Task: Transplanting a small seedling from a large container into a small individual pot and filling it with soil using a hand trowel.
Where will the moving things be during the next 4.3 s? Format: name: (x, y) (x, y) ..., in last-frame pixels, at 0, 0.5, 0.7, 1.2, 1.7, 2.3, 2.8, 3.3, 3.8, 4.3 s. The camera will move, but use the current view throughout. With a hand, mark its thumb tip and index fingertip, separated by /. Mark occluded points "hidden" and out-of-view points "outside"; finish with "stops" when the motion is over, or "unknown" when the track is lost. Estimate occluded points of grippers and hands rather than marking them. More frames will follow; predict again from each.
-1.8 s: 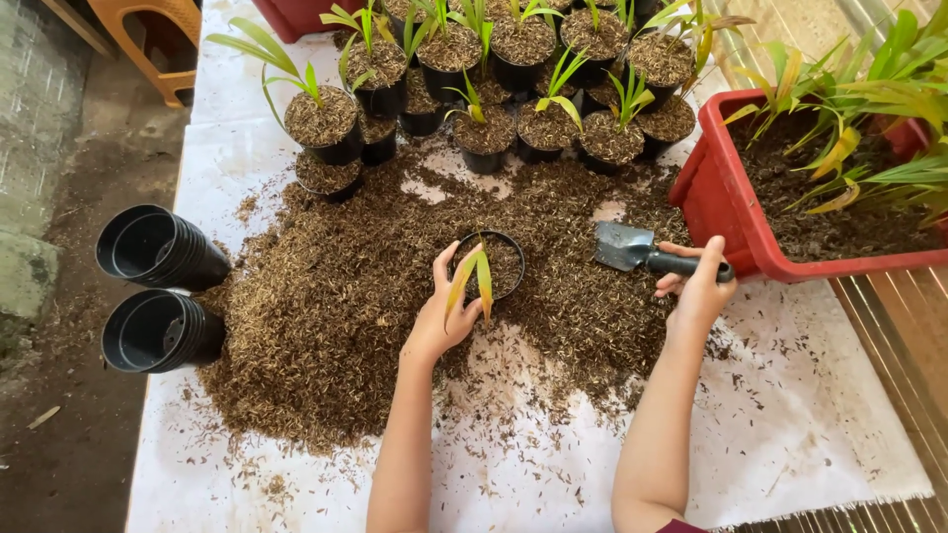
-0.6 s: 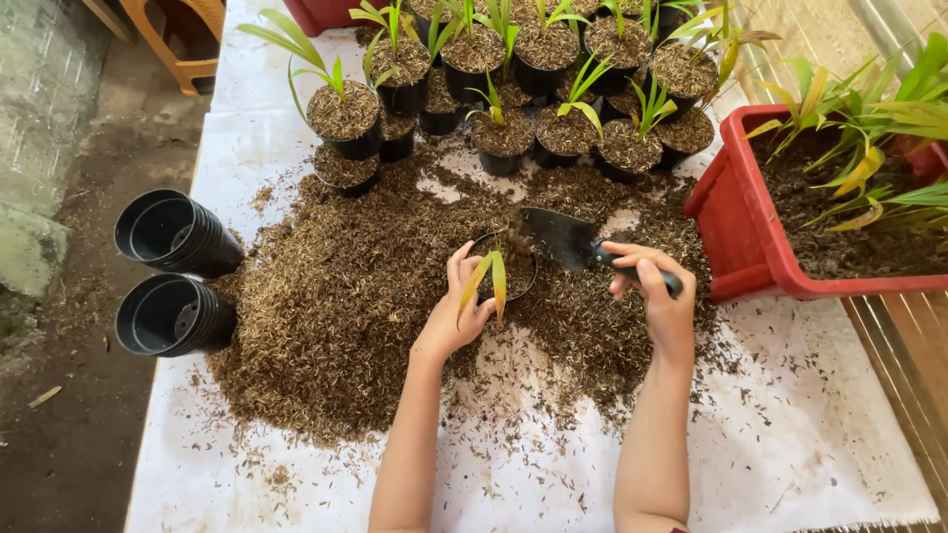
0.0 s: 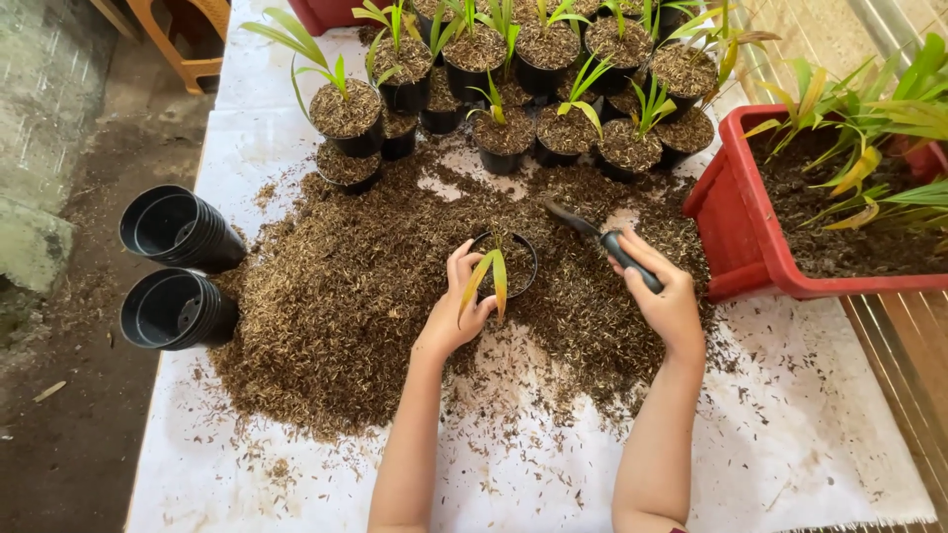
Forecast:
black hand trowel: (601, 240) (588, 247) (587, 245) (601, 238) (620, 233) (587, 227) (572, 235) (577, 249) stops
right hand: (627, 274)/(618, 240) (600, 269)/(616, 235) (597, 263)/(613, 234) (617, 252)/(628, 233) (579, 260)/(585, 232) (552, 238)/(558, 215) (547, 243)/(551, 214) (563, 249)/(562, 231) (570, 245)/(567, 231) (563, 243)/(556, 226)

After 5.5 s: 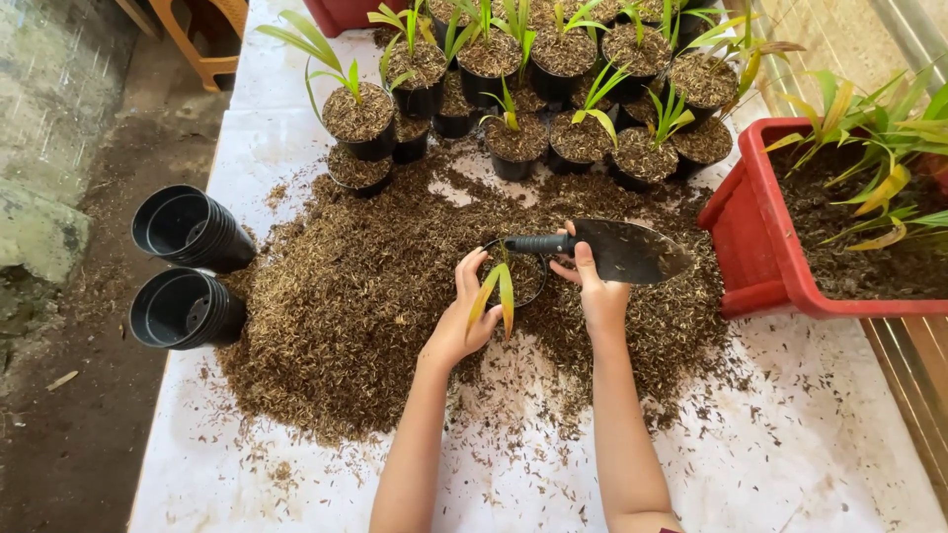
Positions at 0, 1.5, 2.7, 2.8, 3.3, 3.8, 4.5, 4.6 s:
black hand trowel: (595, 249) (625, 246) (686, 289) (684, 288) (702, 268) (669, 273) (589, 220) (592, 213)
right hand: (581, 243)/(570, 224) (605, 236)/(597, 233) (705, 301)/(685, 276) (702, 301)/(684, 272) (698, 275)/(707, 265) (683, 288)/(672, 278) (588, 238)/(589, 224) (597, 218)/(595, 232)

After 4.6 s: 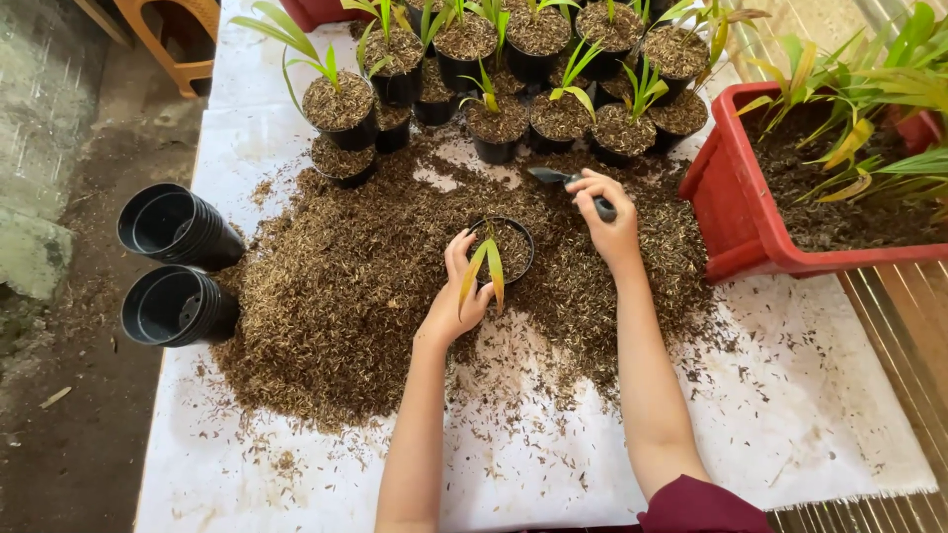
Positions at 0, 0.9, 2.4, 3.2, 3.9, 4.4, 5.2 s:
black hand trowel: (572, 187) (647, 231) (651, 242) (591, 231) (625, 225) (672, 221) (642, 245)
left hand: (492, 283)/(473, 238) (487, 282)/(472, 239) (521, 275)/(464, 257) (525, 270)/(466, 261) (524, 270)/(464, 256) (509, 277)/(453, 241) (506, 279)/(471, 245)
right hand: (577, 191)/(576, 205) (654, 223)/(657, 256) (702, 229)/(676, 235) (633, 232)/(611, 235) (670, 224)/(655, 236) (698, 221)/(687, 226) (687, 225)/(664, 243)

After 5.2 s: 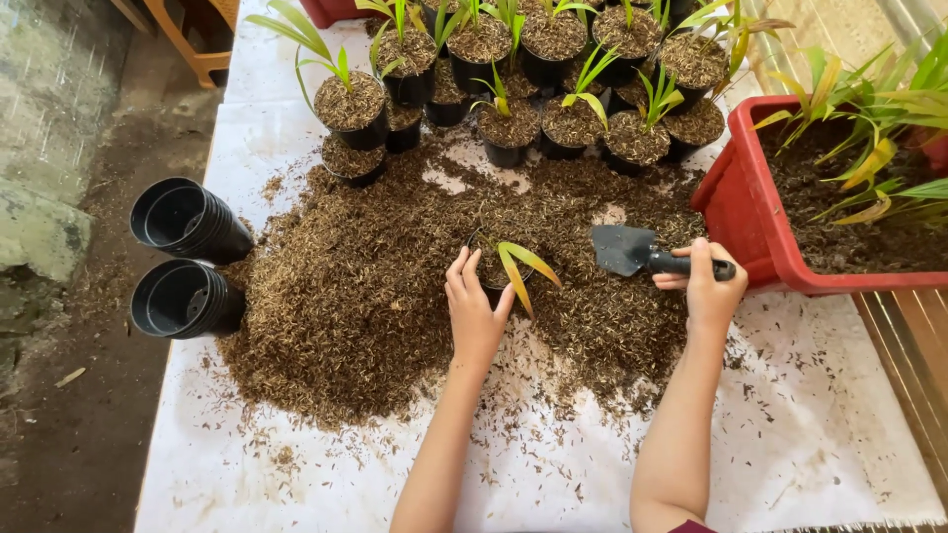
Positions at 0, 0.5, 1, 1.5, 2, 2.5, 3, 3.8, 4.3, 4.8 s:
black hand trowel: (652, 258) (654, 263) (663, 260) (649, 261) (609, 254) (606, 254) (638, 255) (673, 250) (658, 252) (654, 260)
left hand: (512, 286)/(478, 250) (528, 280)/(479, 258) (509, 290)/(462, 233) (519, 294)/(476, 232) (524, 289)/(470, 243) (526, 290)/(472, 244) (527, 290)/(473, 247) (528, 289)/(481, 250) (528, 286)/(482, 251) (531, 286)/(481, 260)
right hand: (699, 240)/(675, 256) (708, 245)/(684, 258) (741, 247)/(705, 260) (722, 244)/(690, 260) (663, 247)/(641, 261) (646, 266)/(629, 271) (671, 257)/(657, 266) (711, 257)/(696, 264) (693, 255)/(671, 258) (698, 252)/(676, 258)

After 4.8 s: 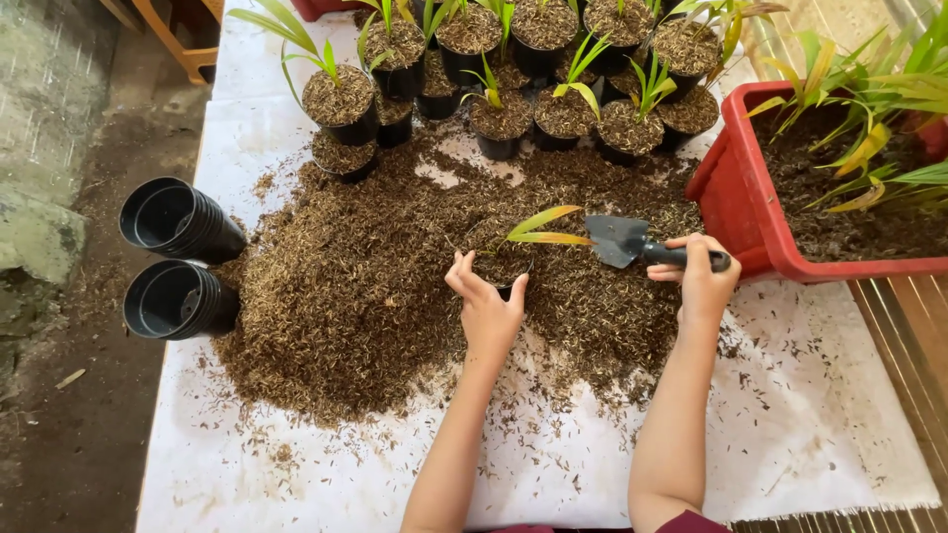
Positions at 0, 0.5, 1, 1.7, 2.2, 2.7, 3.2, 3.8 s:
black hand trowel: (647, 250) (635, 243) (594, 247) (610, 247) (642, 275) (673, 253) (667, 309) (657, 269)
left hand: (525, 279)/(474, 254) (516, 291)/(469, 259) (519, 282)/(467, 251) (517, 283)/(466, 251) (507, 284)/(459, 245) (509, 286)/(462, 245) (509, 283)/(465, 245) (507, 278)/(461, 246)
right hand: (691, 241)/(670, 248) (704, 234)/(674, 245) (642, 250)/(618, 259) (660, 247)/(636, 256) (693, 268)/(672, 273) (718, 262)/(716, 262) (734, 296)/(723, 301) (702, 277)/(695, 279)

